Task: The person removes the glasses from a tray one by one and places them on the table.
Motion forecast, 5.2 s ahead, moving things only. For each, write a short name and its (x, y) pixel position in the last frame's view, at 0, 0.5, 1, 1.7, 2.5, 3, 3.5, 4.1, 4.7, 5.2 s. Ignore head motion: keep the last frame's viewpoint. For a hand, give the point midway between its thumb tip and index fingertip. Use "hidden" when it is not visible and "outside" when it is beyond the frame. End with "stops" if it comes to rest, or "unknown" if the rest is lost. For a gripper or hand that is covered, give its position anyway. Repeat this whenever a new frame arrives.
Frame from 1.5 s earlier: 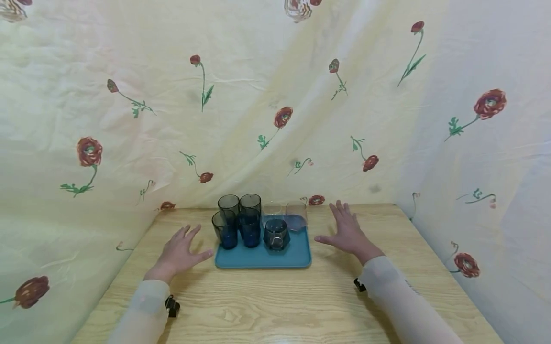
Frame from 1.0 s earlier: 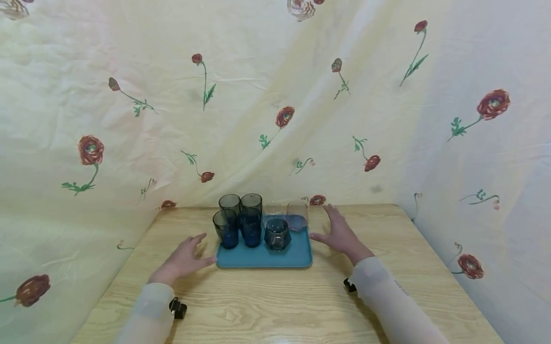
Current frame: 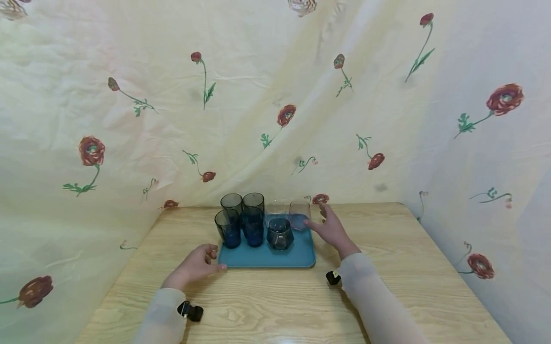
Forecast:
pink faceted glass: (300, 215) (300, 215) (299, 214) (299, 214) (301, 214) (311, 210) (321, 208) stops
right hand: (320, 211) (315, 211) (314, 213) (313, 214) (314, 214) (325, 210) (334, 211) stops

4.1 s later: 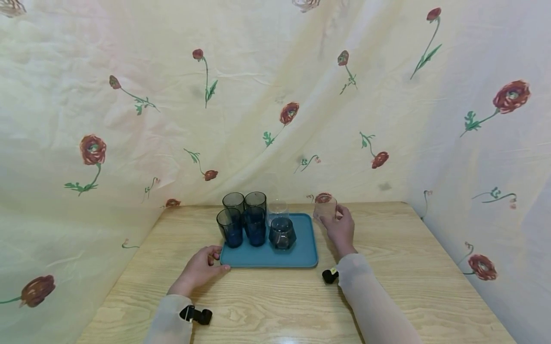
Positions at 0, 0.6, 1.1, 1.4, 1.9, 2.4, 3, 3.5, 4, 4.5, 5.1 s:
right hand: (339, 211) (338, 211) (339, 212) (339, 212) (344, 208) (321, 208) (299, 221) (294, 229) (293, 232) stops

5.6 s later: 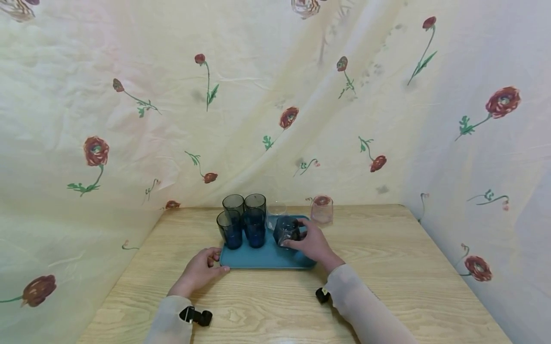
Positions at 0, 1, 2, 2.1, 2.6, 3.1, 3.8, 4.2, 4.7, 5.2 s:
smoky grey faceted glass: (288, 232) (302, 213) (335, 198) (338, 197) (350, 203) (350, 211) stops
right hand: (298, 231) (314, 213) (346, 198) (349, 198) (361, 203) (362, 212) (360, 215) stops

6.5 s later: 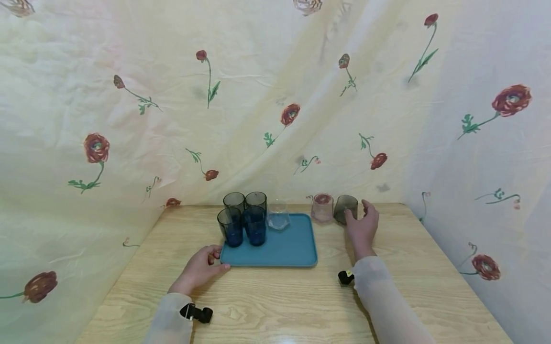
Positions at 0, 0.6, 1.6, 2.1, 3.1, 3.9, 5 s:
right hand: (364, 205) (350, 195) (308, 202) (300, 206) (293, 211) (289, 213) (295, 211)

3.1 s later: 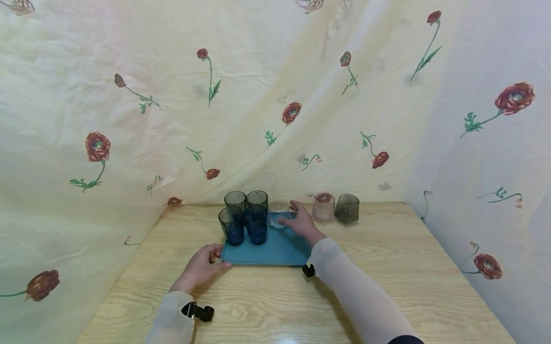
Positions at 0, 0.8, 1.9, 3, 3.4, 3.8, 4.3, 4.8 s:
clear faceted glass: (280, 213) (280, 212) (287, 211) (309, 213) (319, 216) (323, 215) (324, 218) (327, 223)
right hand: (294, 210) (290, 212) (296, 210) (319, 215) (330, 217) (333, 217) (335, 220) (339, 223)

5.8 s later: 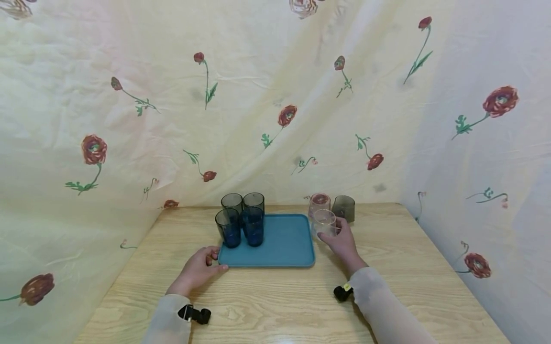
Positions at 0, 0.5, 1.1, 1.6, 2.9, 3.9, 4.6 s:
right hand: (336, 226) (336, 226) (336, 220) (334, 214) (280, 217) (266, 223) (264, 223)

